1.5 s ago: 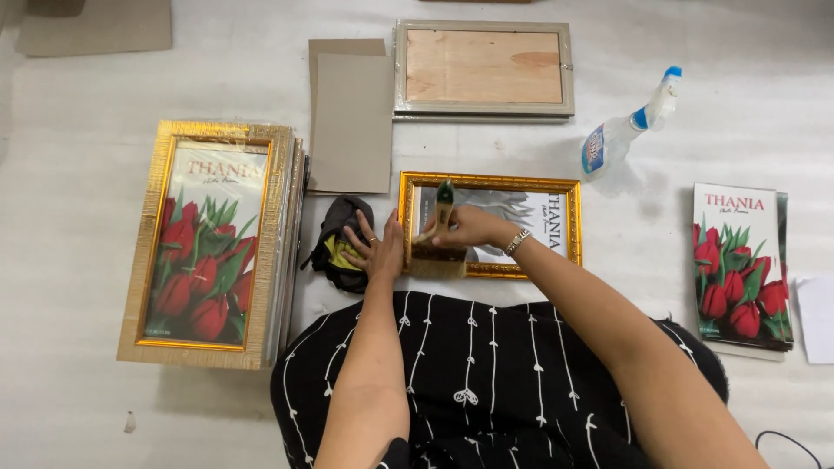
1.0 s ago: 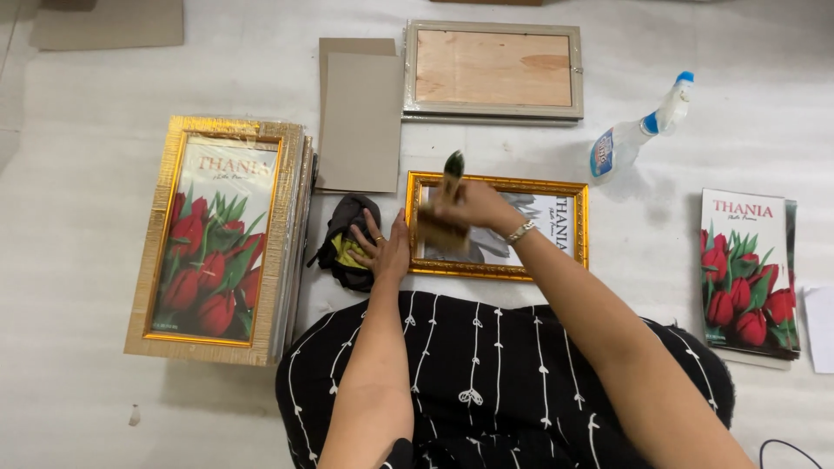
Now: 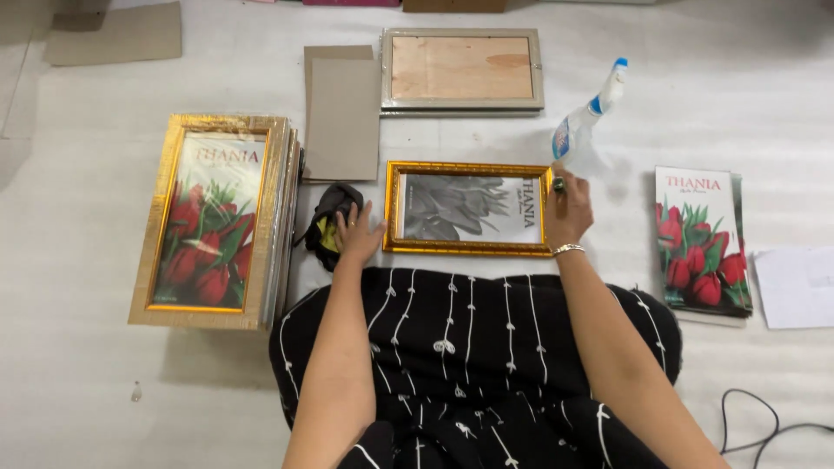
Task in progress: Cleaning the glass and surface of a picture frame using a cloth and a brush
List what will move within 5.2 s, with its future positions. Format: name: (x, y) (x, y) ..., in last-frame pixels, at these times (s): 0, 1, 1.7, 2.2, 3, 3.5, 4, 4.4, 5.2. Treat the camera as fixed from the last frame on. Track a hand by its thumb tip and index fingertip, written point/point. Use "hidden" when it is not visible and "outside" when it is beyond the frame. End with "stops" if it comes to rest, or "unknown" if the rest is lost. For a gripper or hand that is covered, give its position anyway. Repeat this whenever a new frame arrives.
wide paintbrush with green-tipped wooden handle: (559, 184) (466, 209) (406, 169) (441, 221) (552, 215) (416, 223) (525, 209) (528, 184) (567, 186)
left hand: (385, 221)/(370, 204) (462, 238)/(448, 223) (409, 199)/(389, 188) (428, 241)/(422, 218) (366, 201)/(369, 199) (361, 210)/(367, 216) (389, 224)/(385, 233) (409, 262)/(392, 289) (399, 231)/(385, 220)
right hand: (549, 181)/(555, 173) (595, 298)/(615, 291) (645, 290)/(657, 293) (427, 236)/(427, 204) (544, 210)/(547, 201) (416, 232)/(415, 210) (516, 207)/(522, 197) (519, 188)/(525, 181) (550, 180)/(549, 171)

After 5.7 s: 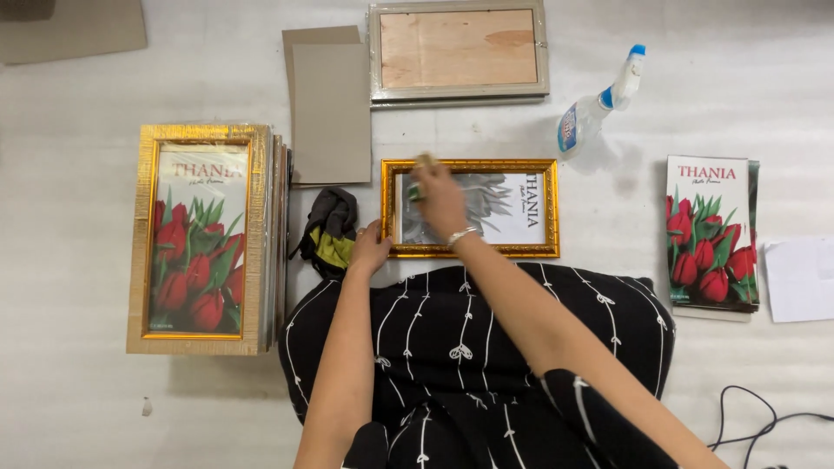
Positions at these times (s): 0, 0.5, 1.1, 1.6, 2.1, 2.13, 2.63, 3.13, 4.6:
wide paintbrush with green-tipped wooden handle: (421, 176) (492, 177) (460, 202) (473, 220) (495, 225) (479, 225) (498, 224) (435, 207) (570, 158)
left hand: (390, 238)/(378, 224) (391, 235)/(379, 222) (383, 216)/(378, 222) (353, 207)/(363, 213) (349, 206)/(364, 210) (349, 206)/(364, 210) (354, 207)/(370, 214) (361, 207)/(376, 215) (397, 235)/(389, 214)
right hand: (426, 198)/(414, 166) (477, 175)/(492, 166) (454, 219)/(450, 200) (485, 202)/(484, 198) (499, 218)/(491, 200) (477, 227)/(471, 211) (491, 227)/(495, 215) (433, 211)/(433, 196) (557, 166)/(558, 158)

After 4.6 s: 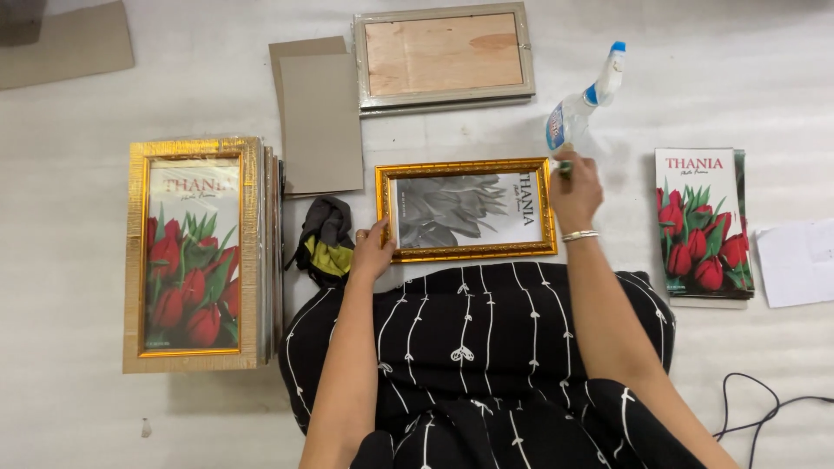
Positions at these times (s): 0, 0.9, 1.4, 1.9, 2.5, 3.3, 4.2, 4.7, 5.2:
wide paintbrush with green-tipped wooden handle: (563, 160) (549, 178) (455, 216) (490, 211) (580, 206) (489, 211) (458, 168) (425, 189) (413, 221)
left hand: (394, 242)/(386, 221) (393, 240)/(377, 227) (390, 238)/(380, 226) (393, 240)/(382, 225) (397, 248)/(396, 227) (398, 245)/(397, 234) (399, 242)/(398, 231) (384, 236)/(381, 225) (363, 222)/(362, 218)
right hand: (551, 168)/(551, 160) (539, 191)/(535, 177) (448, 225)/(449, 209) (497, 204)/(492, 199) (564, 202)/(573, 195) (491, 206)/(492, 193) (449, 172)/(457, 166) (418, 190)/(423, 180) (403, 220)/(409, 210)

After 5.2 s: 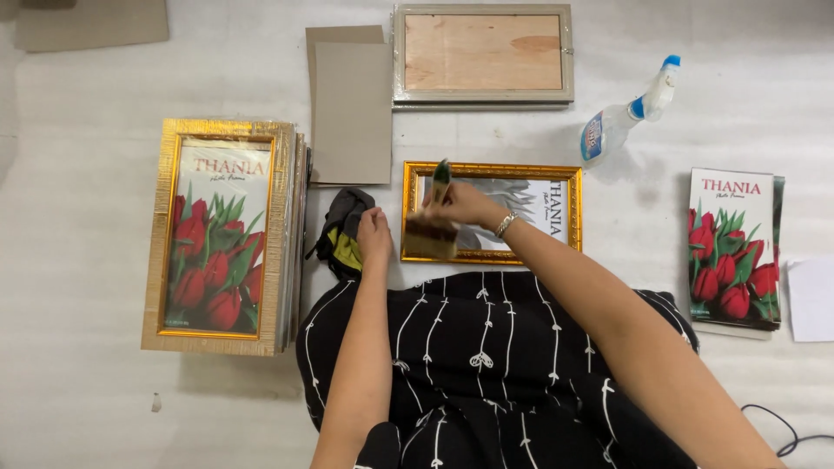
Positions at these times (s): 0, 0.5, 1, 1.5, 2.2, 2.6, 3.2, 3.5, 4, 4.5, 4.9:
wide paintbrush with green-tipped wooden handle: (434, 218) (435, 164) (614, 183) (431, 218) (589, 216) (457, 232) (582, 212) (639, 185) (627, 201) stops
clear spray bottle with blue nozzle: (624, 117) (624, 117) (624, 117) (624, 117) (624, 117) (624, 117) (624, 117) (624, 117) (624, 117) (624, 117) (641, 136)
left hand: (381, 215)/(381, 211) (388, 216)/(384, 212) (395, 219)/(390, 215) (392, 221)/(387, 218) (396, 224)/(390, 220) (392, 222)/(387, 219) (395, 223)/(389, 220) (394, 224)/(389, 221) (410, 236)/(393, 222) stops
right hand: (424, 215)/(430, 206) (428, 163)/(434, 150) (605, 175)/(612, 173) (426, 229)/(424, 218) (569, 221)/(572, 211) (444, 233)/(450, 220) (571, 212)/(576, 200) (618, 198)/(619, 191) (591, 216)/(585, 207) (608, 126)/(650, 115) (648, 100)/(675, 91)

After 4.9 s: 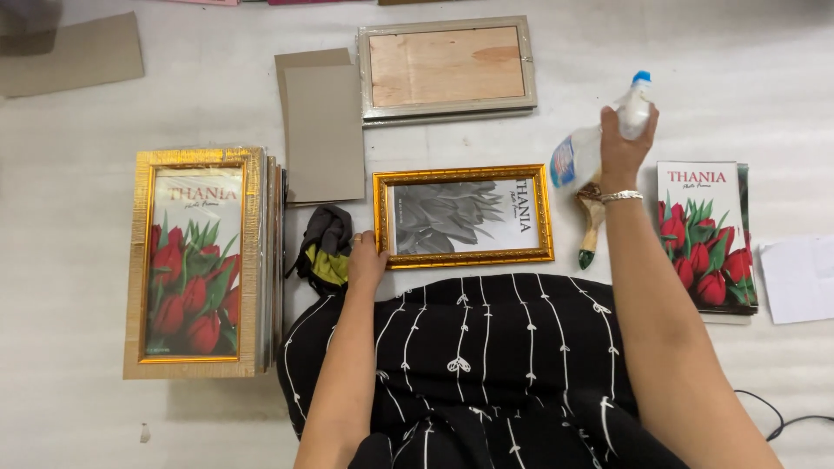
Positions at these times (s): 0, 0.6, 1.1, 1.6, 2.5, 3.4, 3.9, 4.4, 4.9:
clear spray bottle with blue nozzle: (599, 141) (584, 231) (520, 229) (597, 121) stops
dark grey and yellow cloth: (325, 248) (325, 248) (325, 248) (325, 248) (345, 232) (423, 243) (530, 230) (428, 225) (518, 212)
left hand: (387, 252)/(372, 235) (389, 250)/(373, 236) (388, 249)/(373, 234) (388, 245)/(373, 233) (357, 229)/(318, 223) (378, 244)/(359, 229) (384, 230)/(354, 223) (380, 236)/(350, 225) (383, 240)/(351, 225)
right hand: (605, 105)/(629, 95) (526, 212)/(542, 211) (476, 206)/(488, 189) (595, 105)/(628, 89) (467, 226)/(465, 208) (419, 254)/(417, 227) (519, 236)/(525, 218) (423, 224)/(413, 204) (507, 212)/(511, 191)

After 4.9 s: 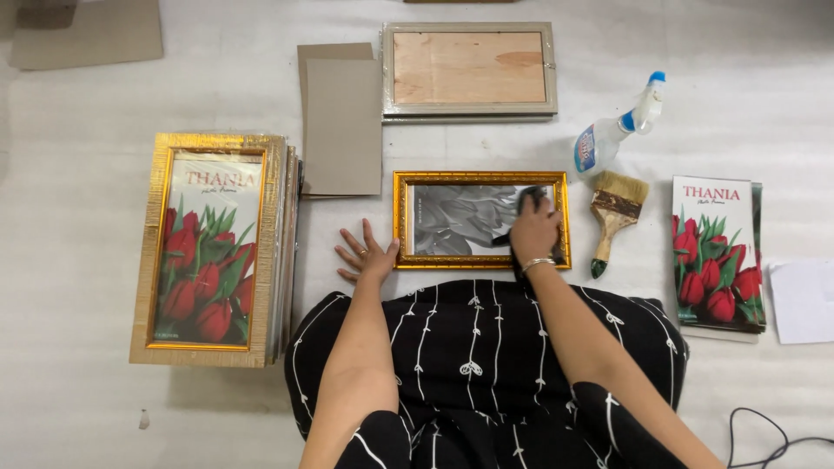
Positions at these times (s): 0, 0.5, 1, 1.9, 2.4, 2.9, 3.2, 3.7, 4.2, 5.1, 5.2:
dark grey and yellow cloth: (530, 219) (437, 216) (544, 222) (457, 243) (533, 239) (442, 249) (554, 250) (475, 252) (516, 251) (541, 240) (530, 253)
right hand: (518, 219)/(524, 198) (430, 210)/(422, 190) (534, 215)/(542, 193) (442, 247)/(433, 226) (516, 234)/(527, 213) (431, 247)/(421, 236) (534, 250)/(523, 242) (450, 251)/(439, 247) (494, 251)/(480, 247) (520, 235)/(505, 226) (506, 252)/(491, 247)

